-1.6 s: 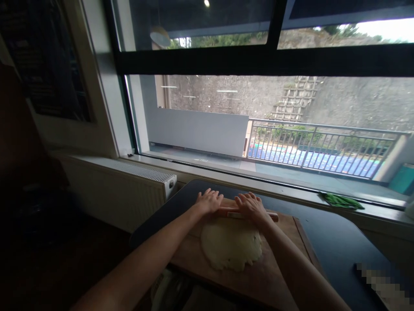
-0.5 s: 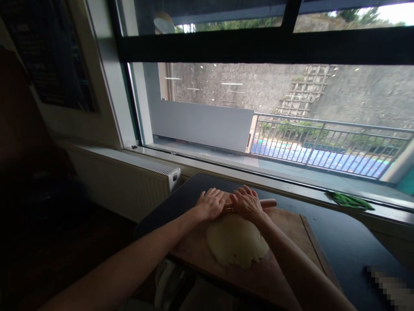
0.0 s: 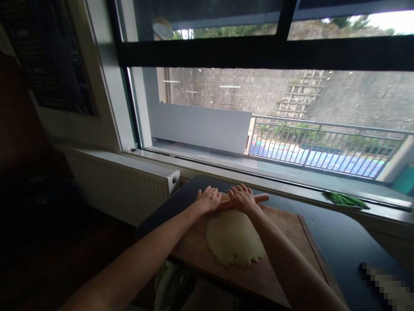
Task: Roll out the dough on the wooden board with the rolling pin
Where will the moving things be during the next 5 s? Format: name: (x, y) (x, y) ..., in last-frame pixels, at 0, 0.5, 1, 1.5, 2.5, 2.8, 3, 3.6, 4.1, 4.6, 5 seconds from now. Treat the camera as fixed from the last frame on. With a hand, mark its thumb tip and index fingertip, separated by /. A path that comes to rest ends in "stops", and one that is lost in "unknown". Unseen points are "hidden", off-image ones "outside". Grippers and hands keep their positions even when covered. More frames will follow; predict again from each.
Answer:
wooden rolling pin with red label: (232, 203) (242, 218) (240, 205) (246, 219) (243, 206) (244, 204) (245, 215) (244, 204) (265, 207) (268, 208) (242, 222)
left hand: (221, 193)/(219, 193) (227, 214)/(229, 205) (233, 187)/(228, 189) (233, 210)/(232, 200) (239, 198)/(235, 190) (240, 194)/(237, 192) (236, 215)/(238, 206) (242, 191)/(239, 186) (242, 215)/(237, 208) (226, 204)/(222, 206) (217, 198)/(218, 197)
right hand: (230, 196)/(232, 191) (241, 223)/(243, 208) (246, 194)/(247, 196) (256, 222)/(254, 214) (250, 202)/(252, 197) (249, 200)/(251, 196) (250, 225)/(251, 211) (249, 199)/(250, 200) (270, 214)/(268, 210) (274, 215)/(271, 210) (256, 238)/(257, 237)

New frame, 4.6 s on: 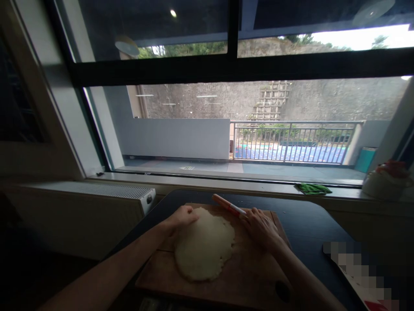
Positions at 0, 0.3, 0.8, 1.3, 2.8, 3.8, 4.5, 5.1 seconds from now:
wooden rolling pin with red label: (241, 213) (213, 233) (214, 225) (210, 226) (210, 235) (210, 229) (210, 227) (215, 213)
flat round of dough: (204, 244) (199, 256) stops
left hand: (199, 217)/(196, 220) (185, 214)/(188, 213) (203, 203)/(201, 206) (199, 212)/(199, 213) (195, 232)/(197, 218) (195, 225)/(195, 214) (195, 224)/(195, 216) (206, 202)/(201, 207)
right hand: (246, 219)/(244, 214) (226, 247)/(229, 246) (221, 210)/(224, 212) (219, 215)/(222, 216) (217, 227)/(220, 225) (214, 222)/(219, 223) (215, 225)/(218, 219) (215, 205)/(218, 203)

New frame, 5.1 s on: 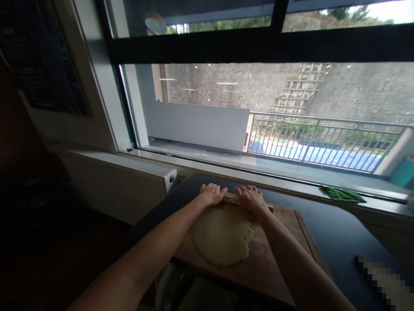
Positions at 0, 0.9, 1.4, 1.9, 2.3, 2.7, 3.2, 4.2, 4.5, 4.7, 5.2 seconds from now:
wooden rolling pin with red label: (235, 200) (232, 199) (232, 215) (231, 202) (230, 211) (227, 199) (231, 215) (231, 206) (231, 201) (231, 205) (231, 200)
left hand: (228, 188)/(221, 192) (225, 188)/(221, 190) (215, 223)/(217, 208) (220, 192)/(216, 188) (214, 216)/(215, 207) (216, 189)/(213, 188) (216, 224)/(215, 208) (222, 202)/(217, 192) (222, 192)/(217, 188) (222, 203)/(219, 195) (221, 189)/(217, 186)
right hand: (237, 192)/(238, 191) (233, 191)/(236, 191) (238, 226)/(239, 210) (234, 194)/(236, 192) (236, 216)/(238, 202) (228, 193)/(231, 189) (241, 213)/(243, 213) (236, 200)/(239, 194) (234, 194)/(236, 192) (236, 203)/(239, 197) (234, 193)/(237, 192)

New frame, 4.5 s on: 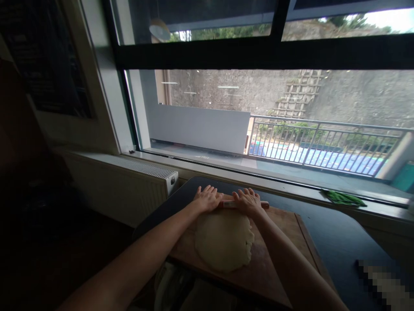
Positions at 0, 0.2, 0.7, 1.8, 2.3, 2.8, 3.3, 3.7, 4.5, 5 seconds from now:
wooden rolling pin with red label: (232, 204) (232, 209) (232, 203) (265, 209) (238, 217) (245, 219) (251, 224) (236, 231) (235, 234) (249, 227)
flat round of dough: (224, 238) (224, 238) (224, 238) (225, 235) (233, 236) stops
left hand: (223, 195)/(218, 191) (223, 206)/(220, 198) (222, 192)/(218, 189) (233, 206)/(231, 207) (219, 192)/(219, 192) (236, 200)/(236, 200) (243, 197)/(243, 194) (224, 202)/(220, 195) (221, 204)/(219, 197) (242, 193)/(238, 191)
right hand: (235, 197)/(237, 195) (237, 206)/(240, 200) (235, 196)/(238, 195) (271, 215)/(271, 214) (256, 229)/(252, 228) (269, 246)/(257, 228) (268, 244)/(262, 236) (260, 262)/(247, 237) (263, 265)/(252, 249) (268, 248)/(263, 239)

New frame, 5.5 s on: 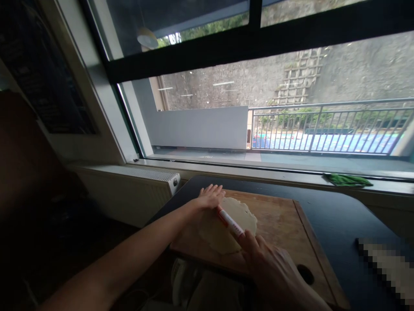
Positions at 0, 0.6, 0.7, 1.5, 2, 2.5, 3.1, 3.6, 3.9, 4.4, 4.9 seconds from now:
wooden rolling pin with red label: (232, 225) (231, 227) (234, 226) (237, 225) (239, 221) (256, 219) (253, 221) (235, 224) (252, 219) (262, 208) (262, 207)
left hand: (226, 193)/(223, 187) (227, 194)/(225, 187) (231, 192)/(229, 185) (237, 190)/(234, 182) (234, 189)/(236, 188) (255, 190)/(254, 189) (251, 192)/(248, 188) (230, 199)/(228, 190) (250, 193)/(246, 185) (235, 191)/(235, 191) (236, 198)/(235, 196)
right hand: (253, 251)/(244, 241) (255, 261)/(240, 239) (259, 261)/(244, 239) (263, 260)/(247, 234) (260, 249)/(251, 235) (273, 244)/(265, 228) (267, 245)/(260, 230) (255, 252)/(244, 234) (265, 241)/(256, 232) (278, 229)/(275, 223) (281, 231)/(275, 224)

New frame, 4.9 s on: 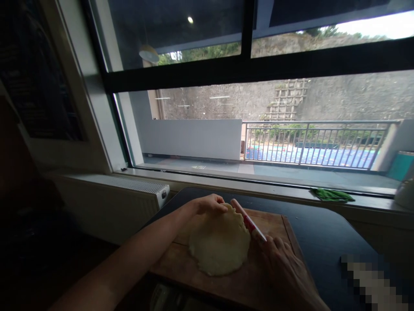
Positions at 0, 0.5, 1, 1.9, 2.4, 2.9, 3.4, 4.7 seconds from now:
wooden rolling pin with red label: (251, 225) (225, 245) (232, 247) (226, 250) (244, 241) (241, 245) (232, 250) (232, 242)
flat round of dough: (219, 241) (210, 251) stops
left hand: (225, 215)/(224, 213) (210, 208)/(212, 207) (226, 213)/(227, 209) (214, 218)/(212, 211) (237, 200)/(232, 198) (230, 206)/(226, 201) (218, 211)/(216, 205) (225, 200)/(220, 197)
right hand: (269, 251)/(263, 243) (249, 272)/(241, 264) (253, 280)/(240, 259) (254, 285)/(240, 264) (271, 271)/(258, 252) (271, 282)/(256, 258) (265, 284)/(248, 261) (251, 267)/(241, 252)

